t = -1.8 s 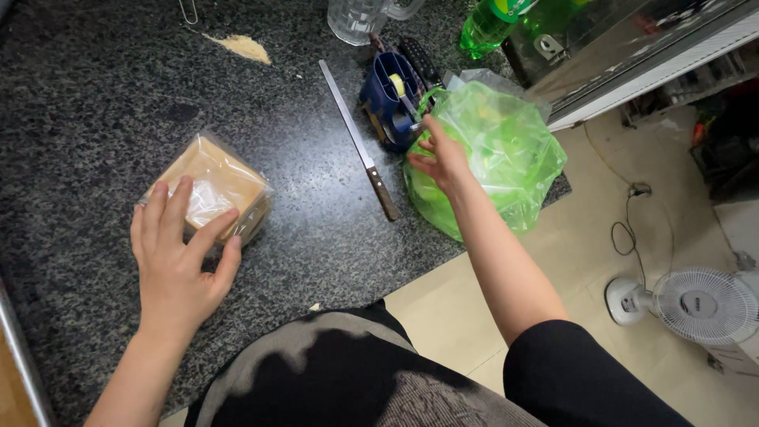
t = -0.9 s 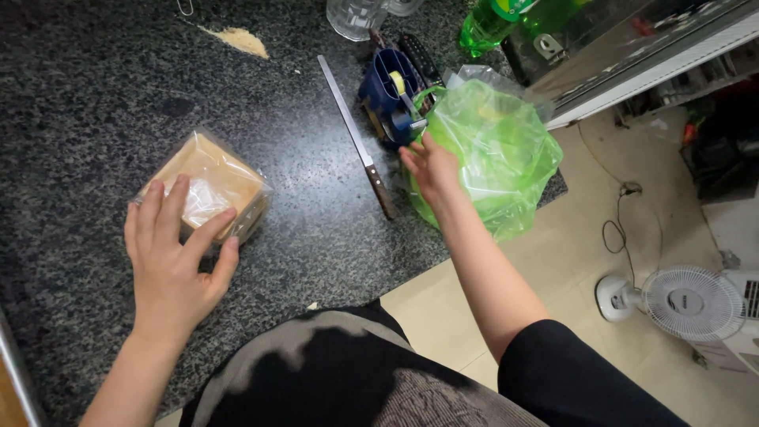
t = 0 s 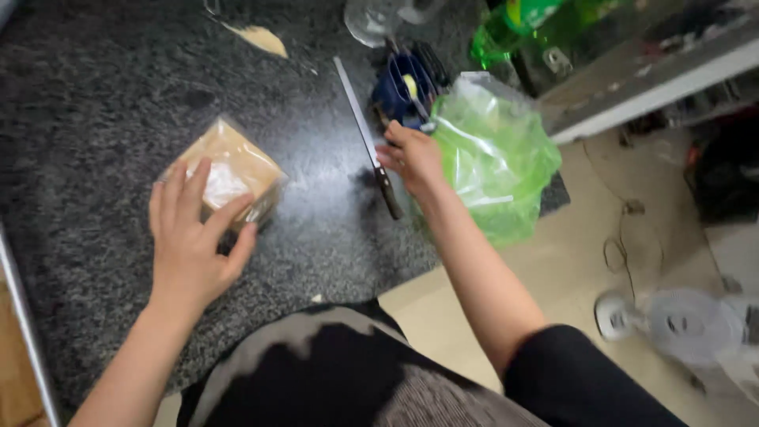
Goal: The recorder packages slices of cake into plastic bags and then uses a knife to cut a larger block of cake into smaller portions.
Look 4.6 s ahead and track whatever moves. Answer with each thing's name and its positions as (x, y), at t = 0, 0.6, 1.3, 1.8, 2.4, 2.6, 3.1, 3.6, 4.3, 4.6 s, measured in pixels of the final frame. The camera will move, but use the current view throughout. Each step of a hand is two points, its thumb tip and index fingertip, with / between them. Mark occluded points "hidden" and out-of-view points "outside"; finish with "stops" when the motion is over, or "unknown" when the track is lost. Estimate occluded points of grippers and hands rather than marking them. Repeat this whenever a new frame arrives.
plastic-wrapped sliced cake loaf: (231, 172) (204, 178) (203, 180) (203, 179) (203, 174) (205, 174) (226, 171) (238, 170) (246, 207) (262, 214)
left hand: (251, 227)/(248, 196) (249, 234)/(209, 189) (251, 232)/(219, 185) (251, 225)/(229, 188) (248, 219)/(216, 181) (245, 218)/(214, 182) (256, 201)/(191, 117) (260, 214)/(191, 108) (217, 257)/(135, 213) (259, 280)/(188, 219)
right hand: (397, 130)/(391, 135) (286, 189)/(279, 178) (264, 202)/(285, 173) (268, 206)/(287, 176) (251, 202)/(280, 171) (249, 203)/(281, 175) (300, 227)/(315, 207) (297, 246)/(295, 234) (328, 180)/(275, 195) (315, 188)/(290, 179)

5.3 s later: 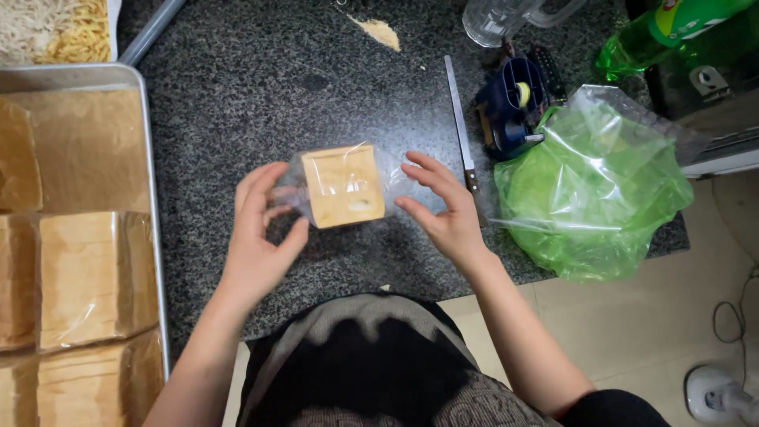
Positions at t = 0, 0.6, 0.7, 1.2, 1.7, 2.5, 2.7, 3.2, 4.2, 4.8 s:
left hand: (306, 226)/(276, 162) (300, 197)/(299, 185) (301, 197)/(300, 187) (290, 195)/(294, 183) (287, 197)/(288, 188) (245, 196)/(250, 183) (287, 185)/(296, 185) (273, 193)/(284, 193) (309, 187)/(294, 157) (359, 233)/(338, 185)
right hand: (401, 203)/(406, 167) (390, 199)/(400, 167) (388, 194)/(407, 167) (406, 183)/(409, 187) (417, 185)/(425, 199) (470, 151)/(456, 176) (435, 170)/(424, 183) (415, 177)/(418, 196) (379, 176)/(387, 147) (356, 215)/(364, 165)

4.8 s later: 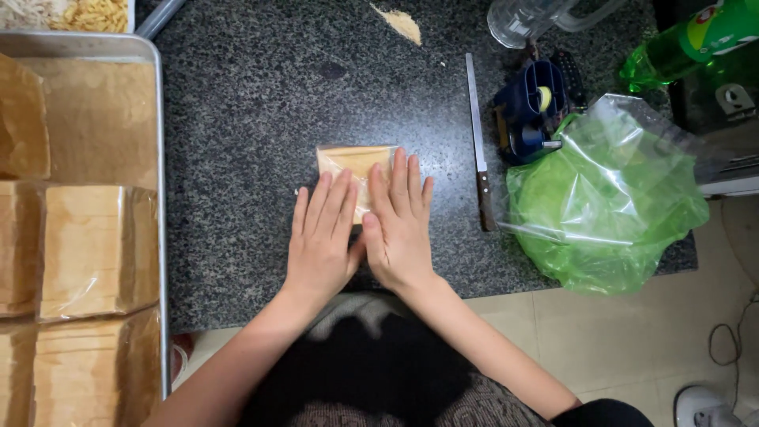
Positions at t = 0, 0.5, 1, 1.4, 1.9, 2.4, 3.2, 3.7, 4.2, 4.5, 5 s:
plastic-wrapped sliced cake loaf: (357, 178) (361, 179) (347, 162) (349, 157) (349, 150) (351, 148) (350, 147) (345, 150) stops
strip of clear tape: hidden hidden hidden hidden hidden hidden hidden (499, 149) (369, 146) (358, 154) (357, 157)
left hand: (367, 233)/(350, 183) (346, 217)/(363, 182) (336, 216)/(347, 168) (350, 198)/(343, 157) (348, 196)/(342, 153) (349, 193)/(344, 151) (348, 194)/(341, 152) (350, 195)/(337, 156) (350, 201)/(336, 158) stops
right hand: (367, 215)/(378, 164) (430, 187)/(440, 147) (565, 131)/(565, 134) (553, 131)/(550, 136) (565, 152)/(562, 161) (570, 146)/(553, 166) (531, 163)/(524, 167) (505, 157)/(501, 152) (364, 152)/(383, 137) (374, 145)/(377, 144) (385, 127)/(355, 148)

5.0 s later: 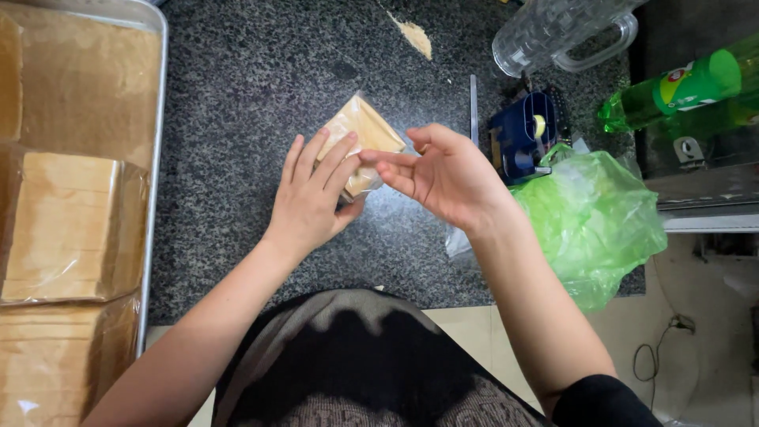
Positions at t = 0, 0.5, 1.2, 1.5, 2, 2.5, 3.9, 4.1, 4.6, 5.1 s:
plastic-wrapped sliced cake loaf: (359, 142) (357, 143) (354, 145) (353, 146) (353, 145) (353, 145) (336, 206) stops
left hand: (357, 196)/(356, 156) (356, 203)/(354, 156) (352, 199)/(350, 158) (354, 199)/(351, 160) (352, 197)/(353, 155) (355, 197)/(355, 157) (306, 179)/(295, 169) (294, 164)/(298, 142) (314, 153)/(313, 136) (344, 162)/(339, 165)
right hand: (415, 129)/(380, 146) (421, 133)/(384, 153) (437, 174)/(439, 156) (395, 169)/(398, 158) (393, 192)/(387, 176) (395, 204)/(394, 189) (385, 189)/(379, 183) (397, 175)/(390, 152) (388, 171)/(372, 153) (353, 235)/(359, 201)

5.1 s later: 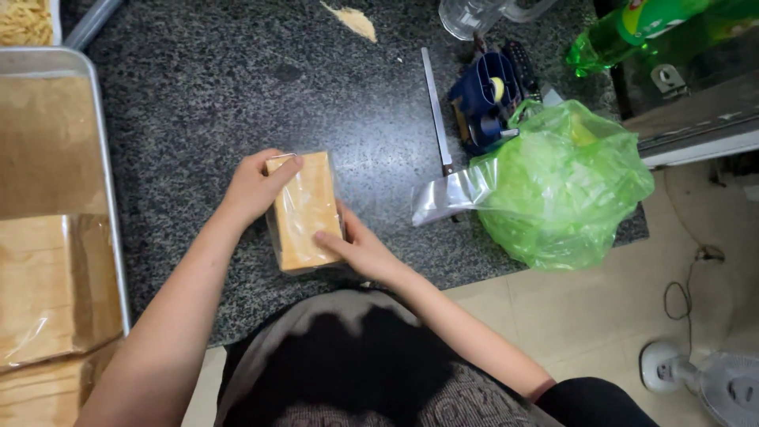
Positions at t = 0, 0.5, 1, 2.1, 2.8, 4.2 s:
plastic-wrapped sliced cake loaf: (305, 211) (305, 213) (305, 191) (311, 189) (313, 192) outside
left hand: (299, 162)/(297, 166) (293, 170)/(292, 167) (268, 173)/(250, 146) (298, 193)/(259, 158) (310, 253)/(251, 166) outside
right hand: (320, 234)/(323, 198) (324, 213)/(321, 193) (334, 187)/(339, 152) (314, 189)/(341, 149) (364, 178)/(327, 184) (288, 133)/(263, 141)

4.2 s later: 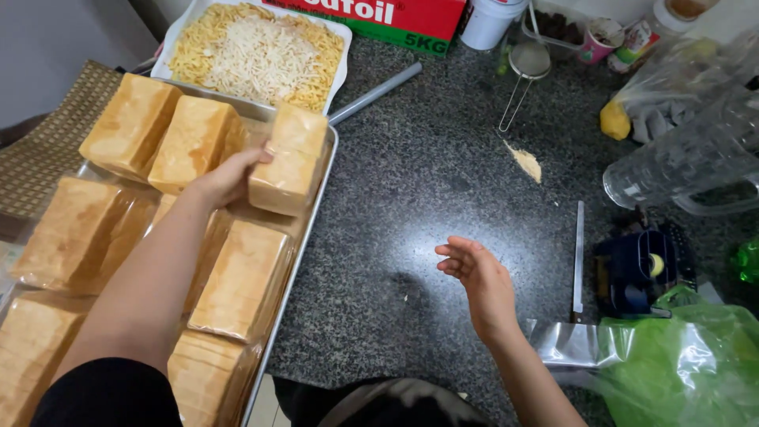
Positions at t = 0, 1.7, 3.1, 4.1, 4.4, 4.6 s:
unwrapped golden cake block: (196, 142) (308, 137) (395, 265) (415, 259) stops
green plastic bag: (678, 370) (678, 370) (678, 370) (677, 369) (676, 395) (698, 401)
empty clear plastic bag: (581, 350) (624, 350) (609, 377) outside outside (746, 373)
left hand: (270, 155)/(287, 146) (344, 170)/(343, 155) (416, 297)/(407, 232) (651, 422)/(732, 426) outside outside
right hand: (476, 245)/(449, 242) (576, 338)/(599, 333) (650, 338)/(701, 350) outside outside (720, 406)/(717, 393)

